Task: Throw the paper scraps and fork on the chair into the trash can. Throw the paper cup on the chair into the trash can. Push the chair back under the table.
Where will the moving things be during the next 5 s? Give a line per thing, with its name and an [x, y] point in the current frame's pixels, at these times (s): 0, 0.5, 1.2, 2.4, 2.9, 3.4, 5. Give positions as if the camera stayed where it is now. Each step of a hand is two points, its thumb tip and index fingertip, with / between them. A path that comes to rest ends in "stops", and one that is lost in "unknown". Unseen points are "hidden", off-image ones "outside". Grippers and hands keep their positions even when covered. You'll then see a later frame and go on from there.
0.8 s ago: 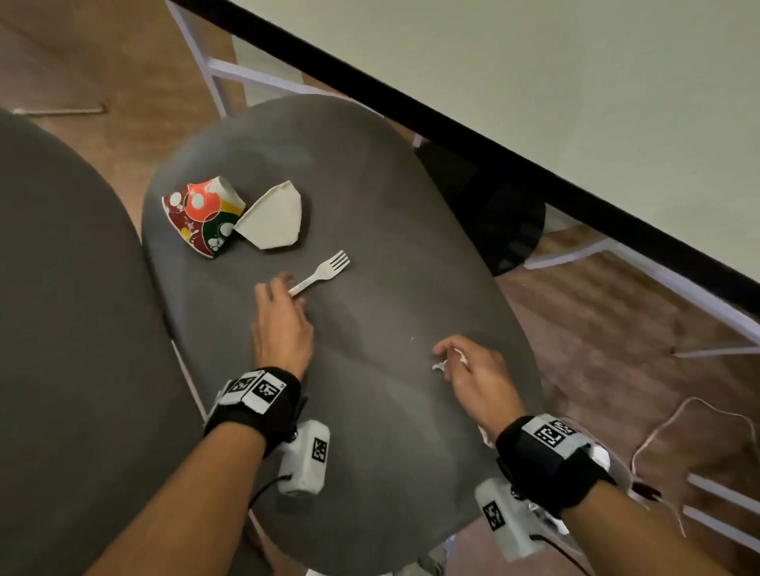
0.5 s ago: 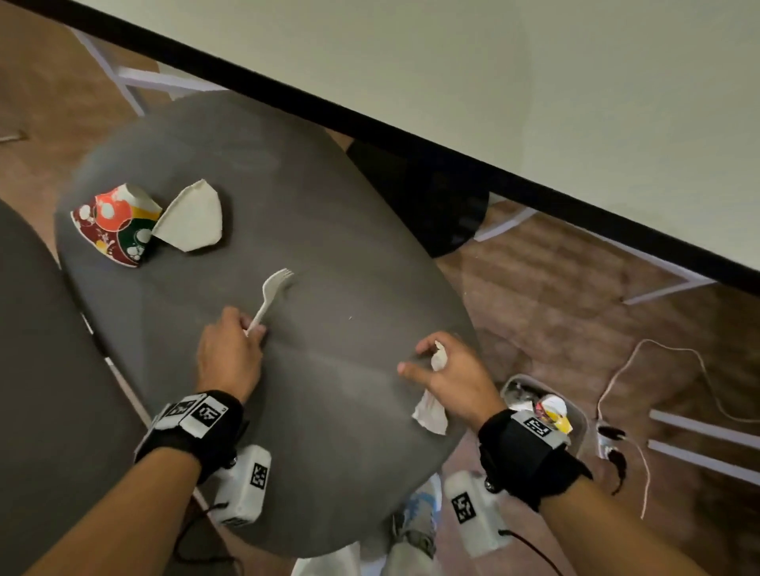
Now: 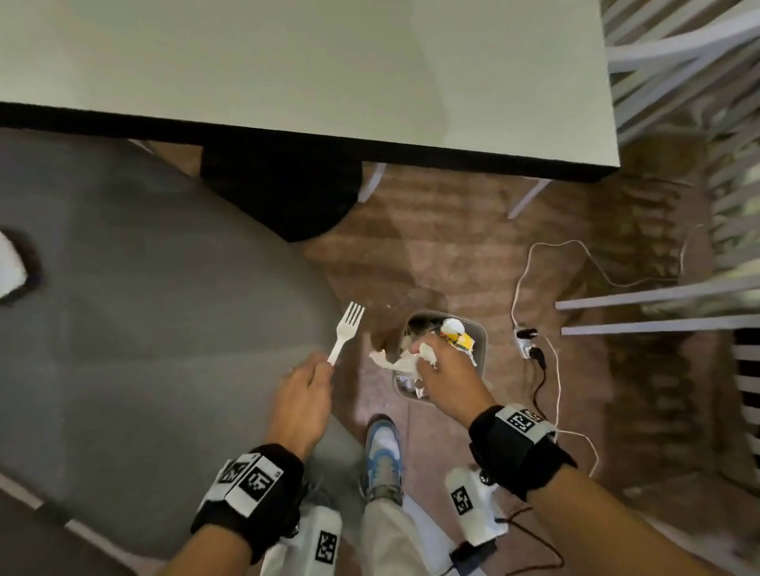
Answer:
white plastic fork: [344, 331] [438, 338] [467, 350] hidden hidden hidden hidden
crumpled white paper scraps: [403, 360] [464, 370] [471, 371] hidden hidden hidden hidden
crushed colorful paper cup: hidden hidden hidden outside [82, 296] [426, 319] [429, 339]
crushed white paper cup: [9, 265] hidden hidden [39, 279] [216, 270] [466, 335] hidden
left hand: [326, 365]/[337, 383] [440, 375]/[432, 368] [427, 354]/[433, 343] outside [111, 321]/[59, 270] [449, 341]/[415, 312] unknown
right hand: [421, 360]/[409, 352] [477, 379]/[474, 362] [478, 376]/[475, 363] [14, 294]/outside [190, 296]/[191, 234] [456, 351]/[478, 314] unknown

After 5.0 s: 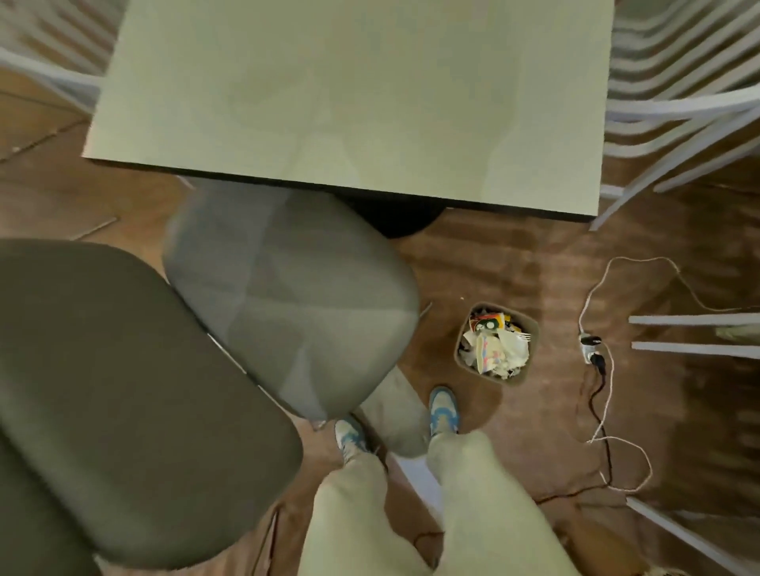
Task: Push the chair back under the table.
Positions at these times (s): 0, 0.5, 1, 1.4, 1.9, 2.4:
gray padded chair: [243, 327] [243, 327] [243, 327] [243, 327] [251, 304] [285, 322]

